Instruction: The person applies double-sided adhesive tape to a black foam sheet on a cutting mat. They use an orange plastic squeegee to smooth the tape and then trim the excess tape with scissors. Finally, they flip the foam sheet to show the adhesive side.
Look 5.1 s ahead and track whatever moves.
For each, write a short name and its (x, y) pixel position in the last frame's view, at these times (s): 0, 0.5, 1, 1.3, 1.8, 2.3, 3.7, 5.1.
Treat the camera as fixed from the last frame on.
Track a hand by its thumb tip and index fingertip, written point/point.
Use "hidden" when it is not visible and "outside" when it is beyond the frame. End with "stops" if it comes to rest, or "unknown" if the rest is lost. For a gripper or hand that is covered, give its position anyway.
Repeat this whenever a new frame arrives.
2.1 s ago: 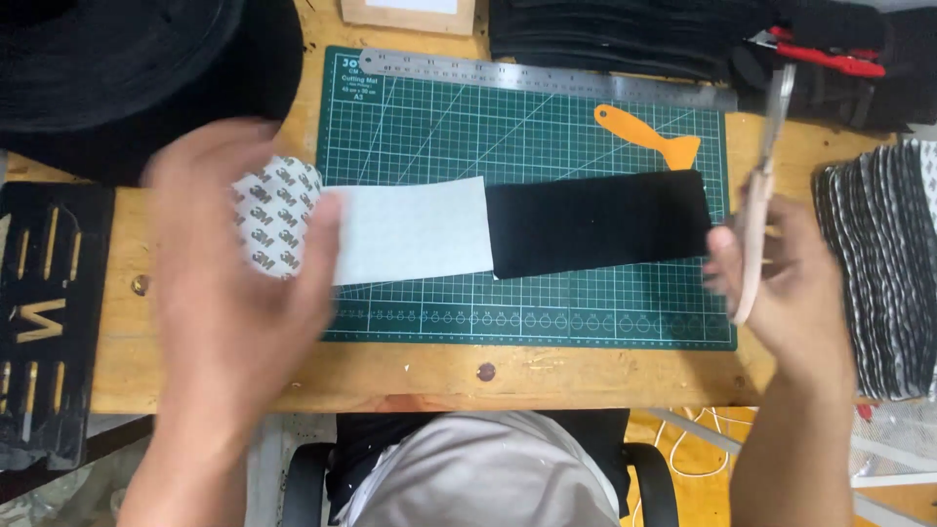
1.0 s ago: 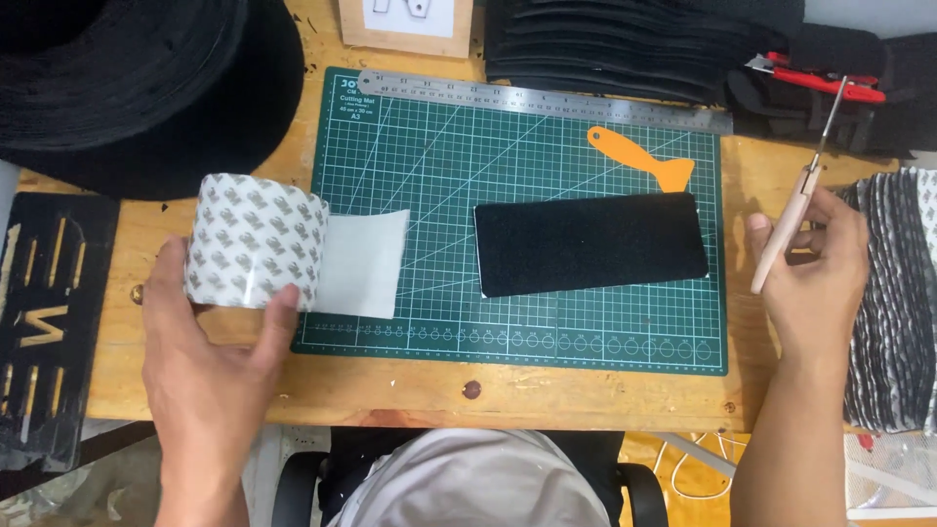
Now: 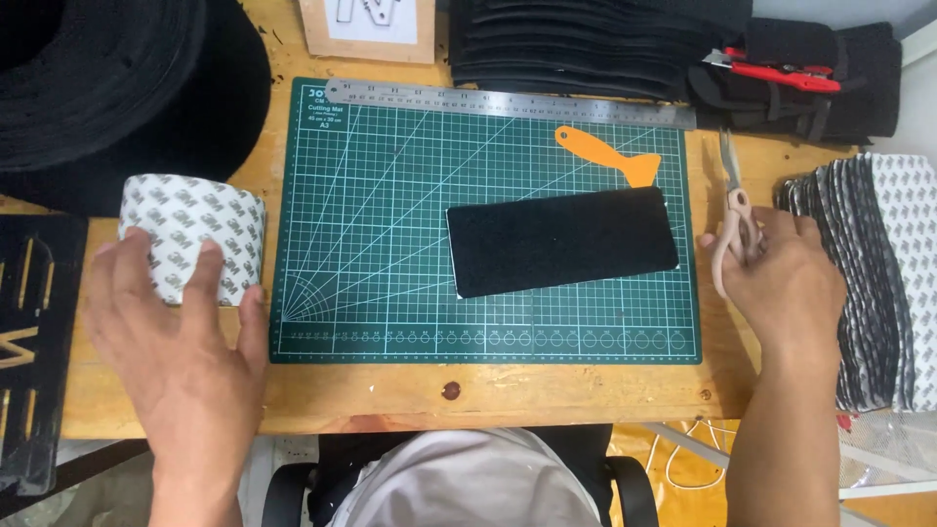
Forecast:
beige-handled scissors: (736, 209) (740, 220) (701, 196) stops
black foam sheet with tape backing: (562, 242) (562, 242) (562, 242) (551, 241) (547, 232) (549, 198) (542, 220) (530, 249)
left hand: (249, 280)/(211, 251) (252, 275)/(189, 241) (459, 240)/(428, 177) (486, 256)/(475, 189) (476, 206)/(477, 192) (462, 195)/(469, 186) (444, 242)/(455, 234) (436, 235)/(418, 217)
right hand: (711, 236)/(757, 219) (735, 258)/(759, 231) (570, 248)/(571, 170) (565, 250)/(572, 186) (631, 224)/(636, 204) (637, 214)/(639, 205) (625, 263)/(629, 243) (643, 177)/(654, 156)

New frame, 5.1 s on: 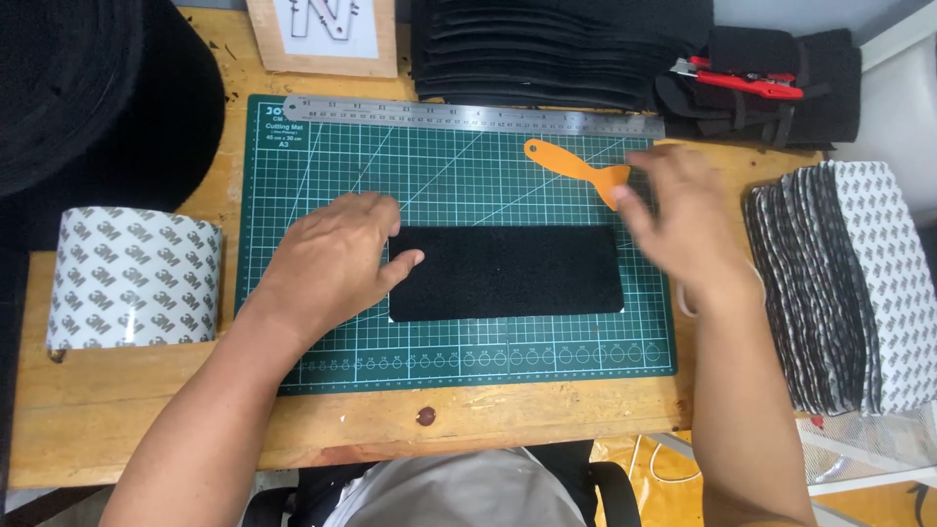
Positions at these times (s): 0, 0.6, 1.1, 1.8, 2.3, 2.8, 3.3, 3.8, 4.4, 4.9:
orange plastic squeegee: (580, 170) (609, 175) (492, 195) (515, 208) (622, 196) (442, 202) (547, 194) (694, 183) (715, 180) (736, 181)
left hand: (408, 258)/(390, 240) (402, 264)/(377, 264) (404, 272)/(404, 268) (390, 278)/(399, 288) (406, 281)/(400, 275) (412, 281)/(409, 263) (425, 286)/(406, 270) (428, 279)/(409, 229) (421, 260)/(418, 253) (418, 256)/(409, 263)
right hand: (617, 192)/(627, 170) (618, 202)/(619, 181) (466, 213)/(476, 203) (496, 224)/(513, 241) (592, 204)/(607, 248) (429, 230)/(439, 234) (527, 223)/(542, 246) (656, 189)/(646, 212) (667, 188)/(659, 182) (686, 174)/(663, 178)

